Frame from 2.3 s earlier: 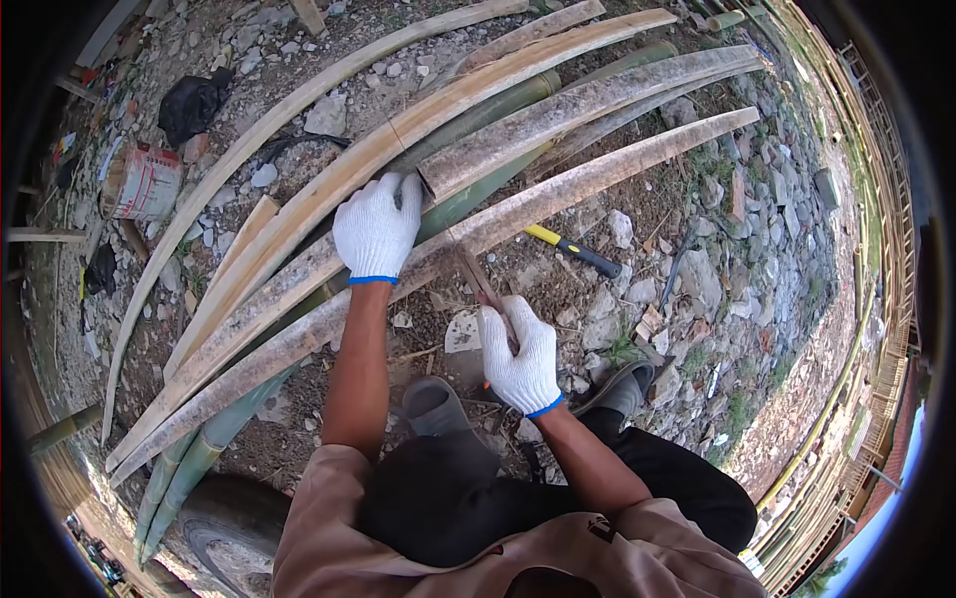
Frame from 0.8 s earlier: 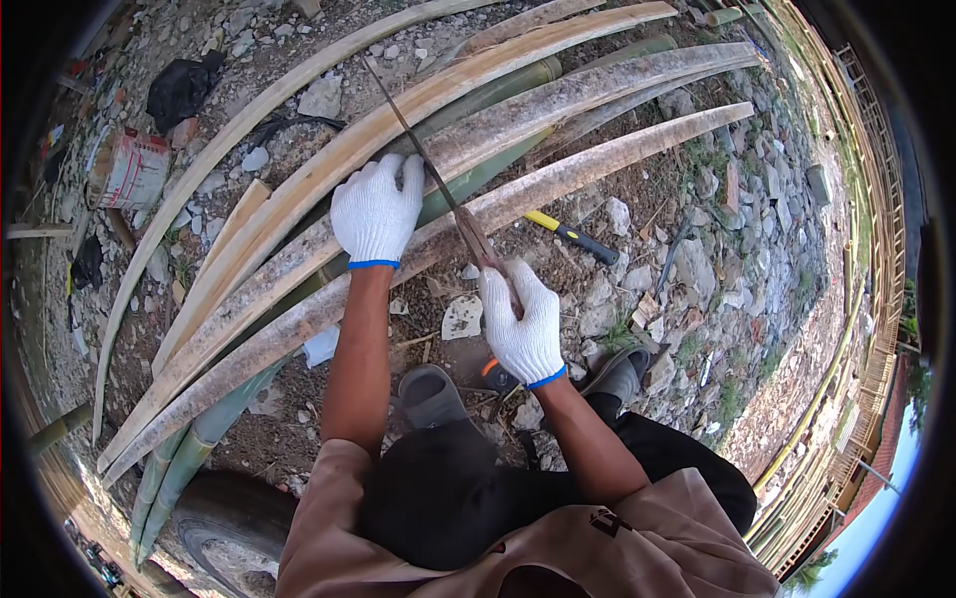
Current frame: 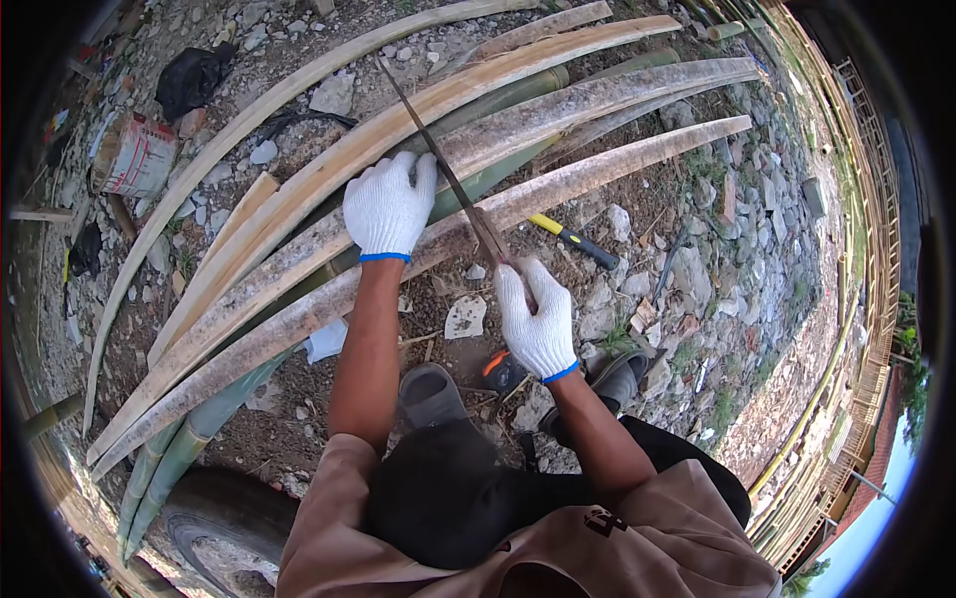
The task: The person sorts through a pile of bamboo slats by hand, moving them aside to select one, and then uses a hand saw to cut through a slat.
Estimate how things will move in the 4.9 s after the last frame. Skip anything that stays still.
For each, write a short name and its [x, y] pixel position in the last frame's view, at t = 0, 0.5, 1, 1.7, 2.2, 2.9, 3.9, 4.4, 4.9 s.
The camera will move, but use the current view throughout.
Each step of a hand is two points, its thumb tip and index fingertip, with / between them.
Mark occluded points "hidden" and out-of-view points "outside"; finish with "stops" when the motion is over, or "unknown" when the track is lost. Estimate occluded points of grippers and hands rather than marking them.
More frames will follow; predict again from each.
hand saw with wooden handle: [454, 182] [471, 212] [462, 199] [441, 168] outside [699, 287] stops
long weathered slat: [329, 239] [329, 239] [329, 239] [329, 239] [329, 239] [370, 212] [462, 44] [495, 97] [531, 123]
shorter mottled gray slat: [568, 108] [568, 108] [568, 108] [568, 108] [568, 108] [568, 108] [776, 229] [642, 176] [585, 181]
right hand: [505, 273]/[506, 277] [524, 308]/[523, 302] [515, 292]/[515, 294] [494, 268]/[496, 275] [724, 61]/[694, 83] [670, 119]/[693, 134] [744, 300]/[753, 283] [645, 310]/[657, 277] [637, 272]/[654, 253]

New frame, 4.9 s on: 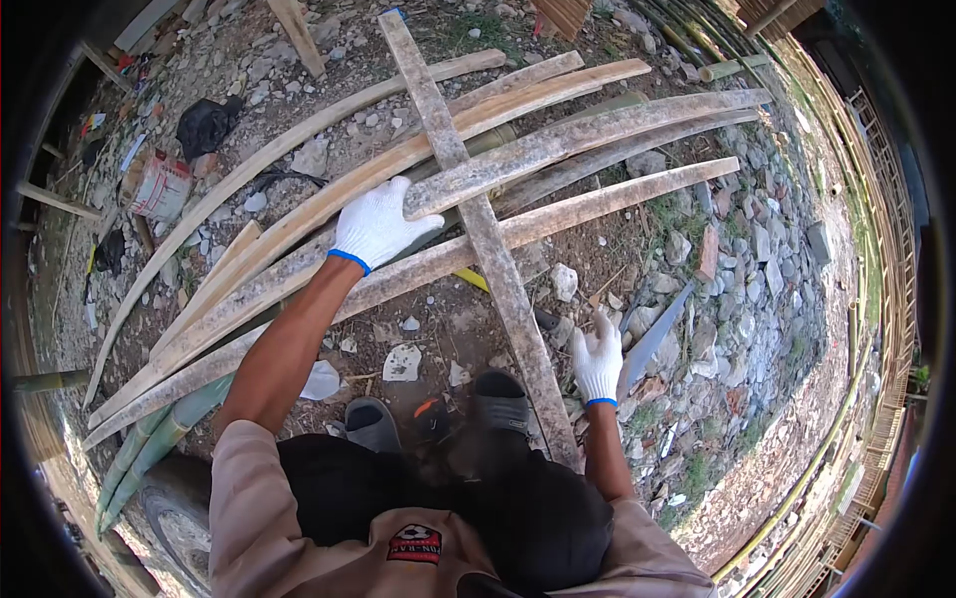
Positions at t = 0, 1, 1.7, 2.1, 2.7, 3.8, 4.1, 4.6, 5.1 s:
hand saw with wooden handle: [648, 344] [647, 343] [650, 348] [560, 155] [535, 202] [537, 205] [542, 190] [534, 179] [520, 158]
long weathered slat: [441, 191] [466, 177] [465, 178] [473, 173] [478, 171] [493, 164] [507, 161] [505, 160] [495, 165]
left hand: [440, 223]/[401, 187] [471, 199]/[423, 175] [465, 207]/[420, 178] [469, 171]/[422, 169] [494, 162]/[435, 181] [481, 191]/[484, 159] stops
right hand: [573, 333]/[597, 314] [596, 378]/[632, 363] [632, 414]/[635, 407] [588, 248]/[592, 246] [585, 280]/[585, 278] [576, 285]/[580, 255] [568, 268]/[572, 240] [561, 249]/[564, 225] [553, 208]/[550, 194]

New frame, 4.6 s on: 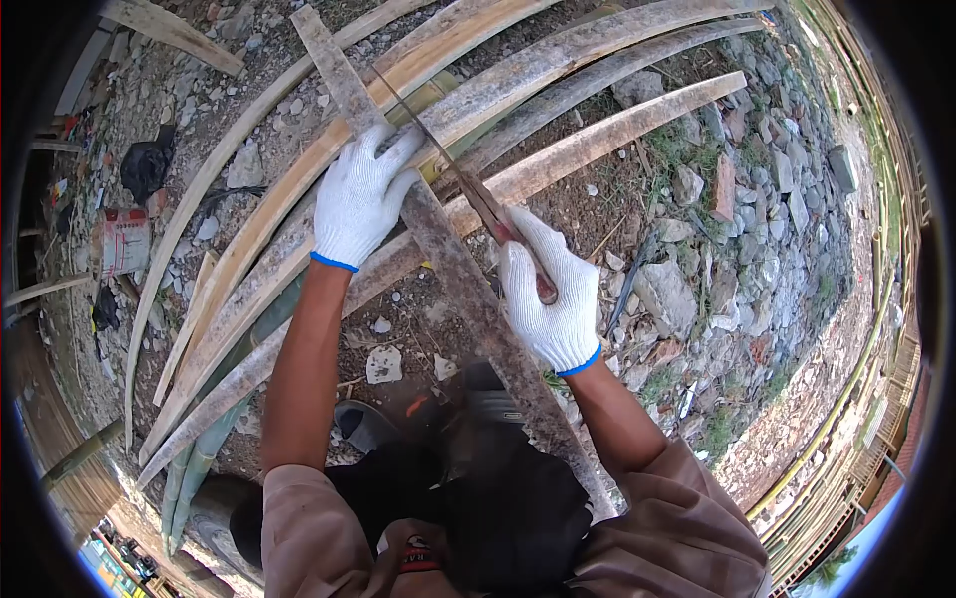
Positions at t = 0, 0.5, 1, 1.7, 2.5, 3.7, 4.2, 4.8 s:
hand saw with wooden handle: [453, 167] [428, 139] [415, 125] [455, 173] [451, 162] [421, 139] [433, 150] [441, 161]
long weathered slat: [433, 129] [419, 140] [413, 145] [406, 147] stops
left hand: [407, 174]/[409, 139] [407, 172]/[412, 133] [410, 170]/[414, 133] [407, 167]/[384, 124] [371, 139]/[358, 166] stops
right hand: [512, 251]/[516, 212] [491, 199]/[489, 173] [485, 178]/[487, 159] [526, 253]/[527, 220] [529, 252]/[529, 218] [483, 212]/[489, 173] [499, 233]/[502, 196] [502, 247]/[505, 207]

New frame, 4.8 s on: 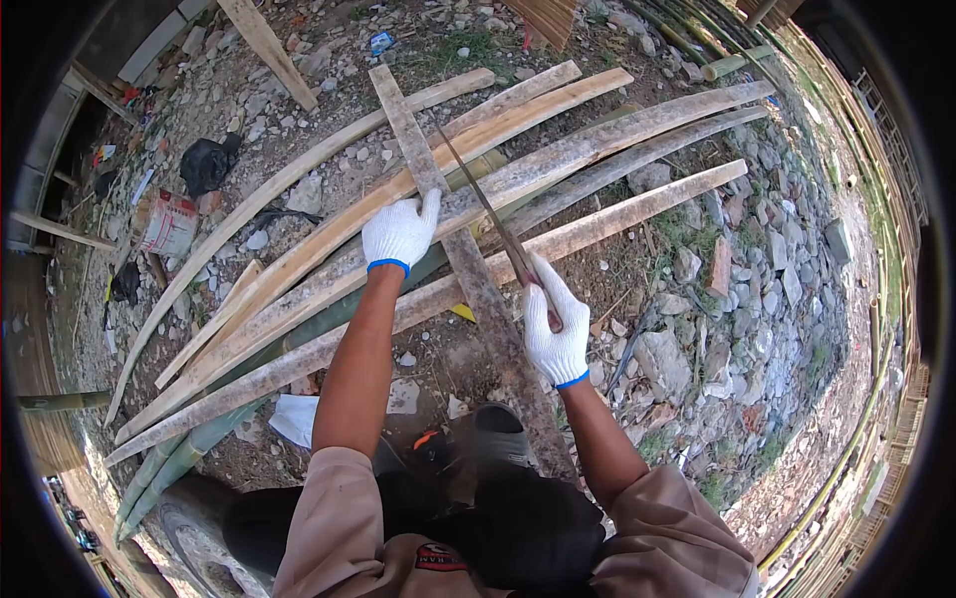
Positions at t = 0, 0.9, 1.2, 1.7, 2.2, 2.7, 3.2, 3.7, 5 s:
hand saw with wooden handle: [493, 218] [525, 263] [479, 179] [497, 210] [498, 216] [502, 228] [513, 245] [519, 257] [489, 201]
right hand: [531, 290]/[536, 261] [575, 348]/[581, 310] [507, 229]/[513, 208] [534, 274]/[539, 245] [538, 285]/[544, 253] [551, 306]/[554, 273] [561, 322]/[565, 287] [571, 346]/[575, 308] [526, 263]/[531, 240]

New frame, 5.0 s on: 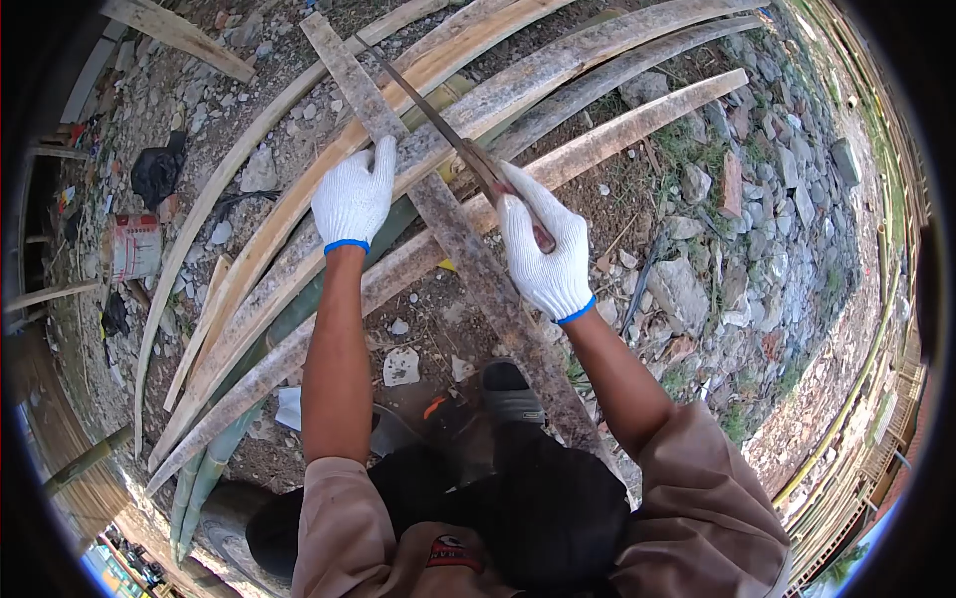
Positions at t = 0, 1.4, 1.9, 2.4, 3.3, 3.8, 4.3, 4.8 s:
hand saw with wooden handle: [453, 139] [500, 204] [479, 178] [460, 154] [447, 133] [447, 139] [446, 132] [479, 170]
long weathered slat: [418, 152] [417, 153] [423, 150] [413, 157] [403, 153] [395, 157] stops
left hand: [391, 142]/[373, 172] [394, 150]/[372, 169] [403, 154]/[374, 168] [395, 190]/[368, 165] [365, 205]/[345, 178] [365, 206]/[344, 183] [364, 205]/[343, 185] [363, 198]/[345, 184]
right hand: [512, 210]/[515, 179] [553, 289]/[559, 240] [543, 262]/[546, 221] [523, 235]/[528, 192] [521, 215]/[525, 176] [518, 215]/[522, 177] [523, 215]/[523, 183] [561, 257]/[564, 220]

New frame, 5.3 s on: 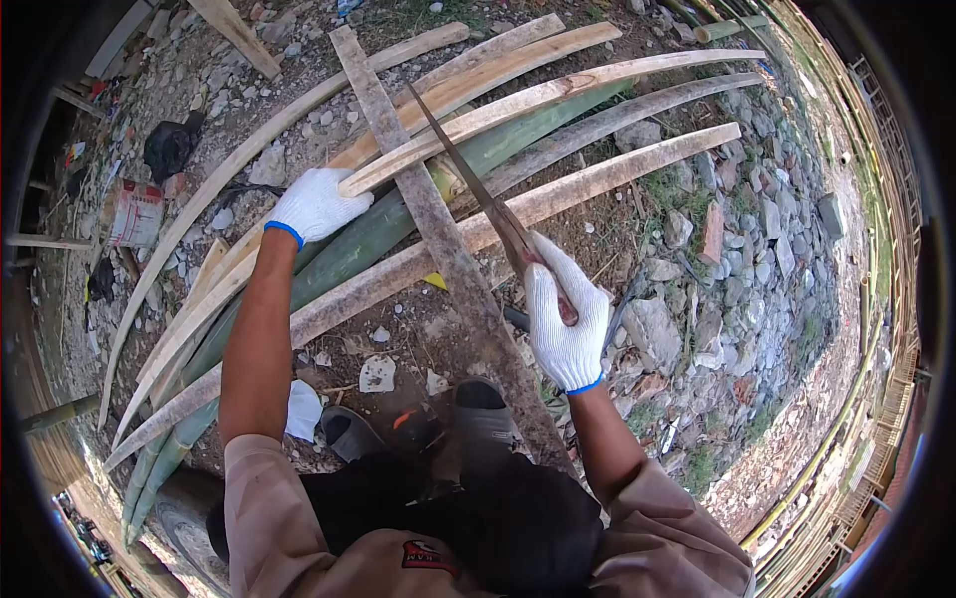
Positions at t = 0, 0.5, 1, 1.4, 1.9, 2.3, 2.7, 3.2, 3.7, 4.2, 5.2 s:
hand saw with wooden handle: [480, 191] [470, 180] [481, 197] [486, 205] [469, 181] [435, 123] [450, 148] [465, 177] [479, 196] [475, 191] [475, 203]
left hand: [369, 202]/[353, 193] [368, 198]/[350, 194] [367, 199]/[350, 200] [365, 199]/[349, 199] [369, 193]/[349, 198] [371, 195]/[354, 196] [369, 196]/[352, 197] [370, 194]/[349, 195] [372, 193]/[353, 184] [374, 185]/[334, 182] [363, 165]/[329, 170]
right hand: [535, 268]/[540, 235] [527, 257]/[533, 223] [542, 279]/[546, 245] [539, 289]/[545, 255] [518, 259]/[524, 225] [464, 168]/[475, 143] [502, 216]/[508, 192] [511, 254]/[521, 217] [530, 277]/[537, 240] [520, 273]/[528, 233] [518, 290]/[530, 248]

